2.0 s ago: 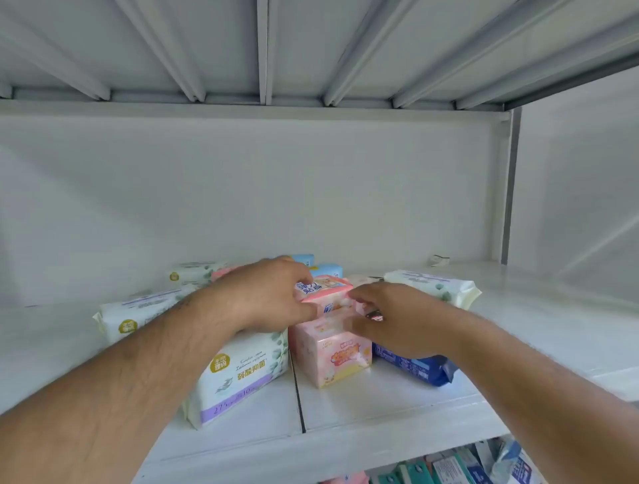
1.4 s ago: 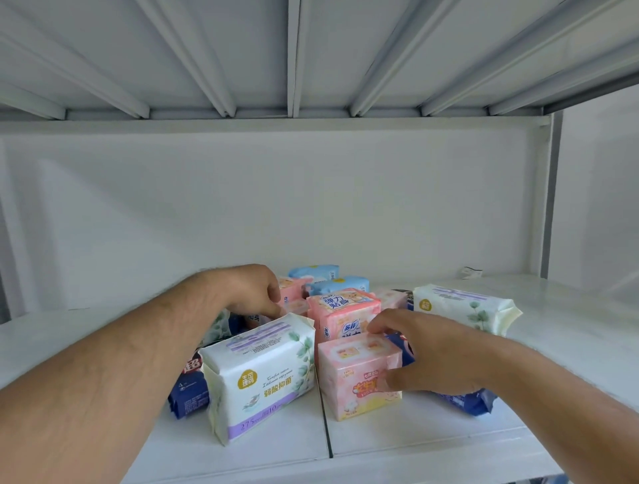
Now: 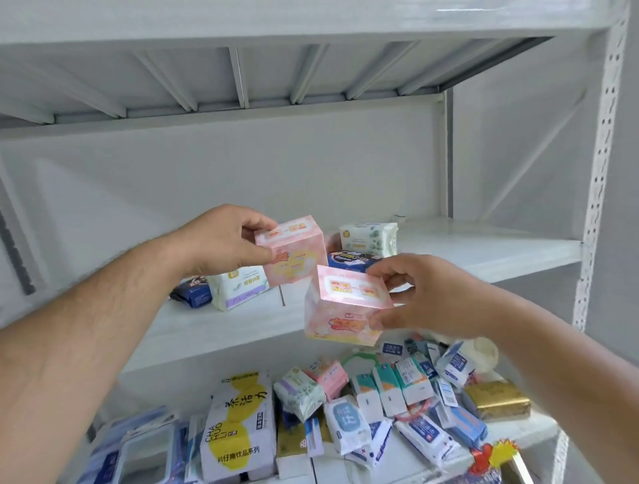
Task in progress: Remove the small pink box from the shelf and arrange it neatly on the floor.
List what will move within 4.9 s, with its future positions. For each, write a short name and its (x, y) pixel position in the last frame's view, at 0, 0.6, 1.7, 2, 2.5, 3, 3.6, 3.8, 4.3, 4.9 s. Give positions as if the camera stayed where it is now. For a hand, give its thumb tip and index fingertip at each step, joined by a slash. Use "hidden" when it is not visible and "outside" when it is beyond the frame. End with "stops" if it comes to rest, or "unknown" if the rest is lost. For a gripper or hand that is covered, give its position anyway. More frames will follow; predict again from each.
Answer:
small pink box: (346, 305) outside outside outside outside outside outside outside outside outside
small pink box: (293, 250) (330, 460) outside outside outside outside outside outside outside outside
left hand: (271, 258)/(283, 233) outside/(310, 435) outside outside outside outside outside outside outside outside
right hand: (371, 325)/(364, 276) outside outside outside outside outside outside outside outside outside

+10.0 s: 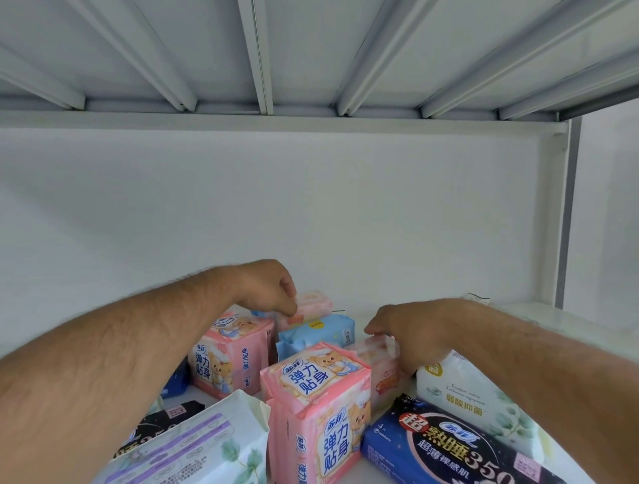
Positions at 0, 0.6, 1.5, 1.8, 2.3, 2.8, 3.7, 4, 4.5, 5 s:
small pink box: (377, 367) (377, 318) hidden hidden hidden hidden hidden hidden hidden hidden
small pink box: (306, 308) (300, 255) hidden hidden hidden hidden hidden hidden outside outside
left hand: (295, 312)/(294, 299) (287, 252)/(279, 236) unknown
right hand: (402, 373)/(366, 331) (411, 326)/(381, 280) unknown

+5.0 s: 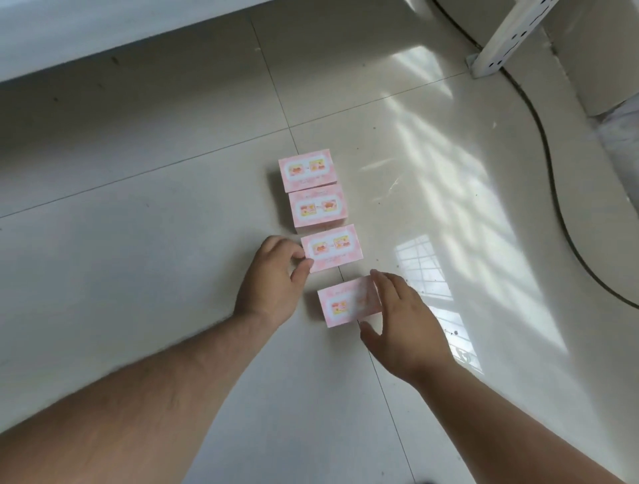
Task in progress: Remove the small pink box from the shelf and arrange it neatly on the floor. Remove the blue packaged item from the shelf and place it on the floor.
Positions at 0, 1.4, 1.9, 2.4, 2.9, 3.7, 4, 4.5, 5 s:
small pink box: (349, 301) (339, 276) stops
left hand: (308, 262)/(302, 260) (237, 353)/(216, 156) unknown
right hand: (362, 320)/(372, 272) (479, 370)/(492, 210) unknown

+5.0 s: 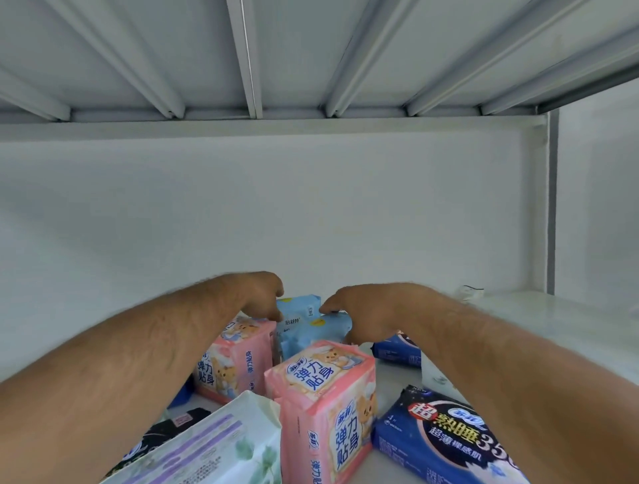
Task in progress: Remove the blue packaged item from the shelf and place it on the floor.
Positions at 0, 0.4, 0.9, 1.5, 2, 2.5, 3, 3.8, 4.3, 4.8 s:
light blue soft pack: (298, 308) (300, 308) (296, 241) (424, 277) hidden hidden hidden hidden hidden outside
light blue soft pack: (316, 333) (317, 333) (353, 290) hidden hidden hidden hidden hidden hidden hidden
left hand: (288, 316)/(276, 294) (283, 315)/(274, 309) (281, 229)/(276, 222) (286, 208)/(299, 231) unknown
right hand: (346, 343)/(323, 315) (347, 344)/(337, 324) (386, 282)/(380, 266) unknown

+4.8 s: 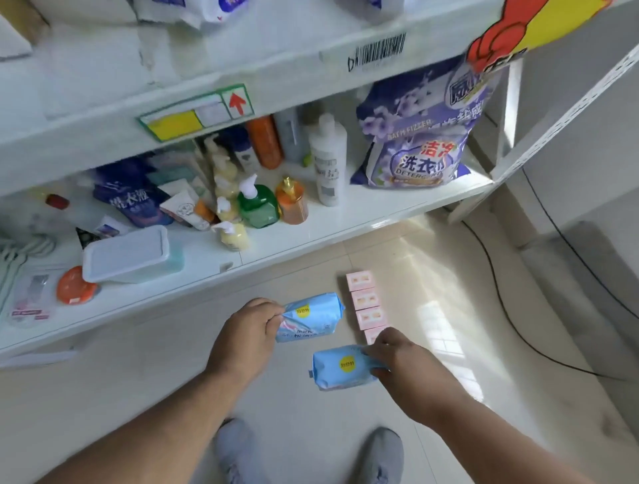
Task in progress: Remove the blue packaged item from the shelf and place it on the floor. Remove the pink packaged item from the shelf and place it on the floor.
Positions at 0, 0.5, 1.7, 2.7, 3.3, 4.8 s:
light blue soft pack: (309, 317) (317, 299) (322, 291) (322, 291) hidden hidden
light blue soft pack: (345, 367) (327, 323) (328, 308) (328, 308) hidden hidden
left hand: (273, 318)/(282, 314) (297, 299)/(301, 297) (308, 305)/(306, 281) unknown
right hand: (377, 363)/(363, 355) (344, 322)/(336, 313) (347, 316)/(351, 294) unknown

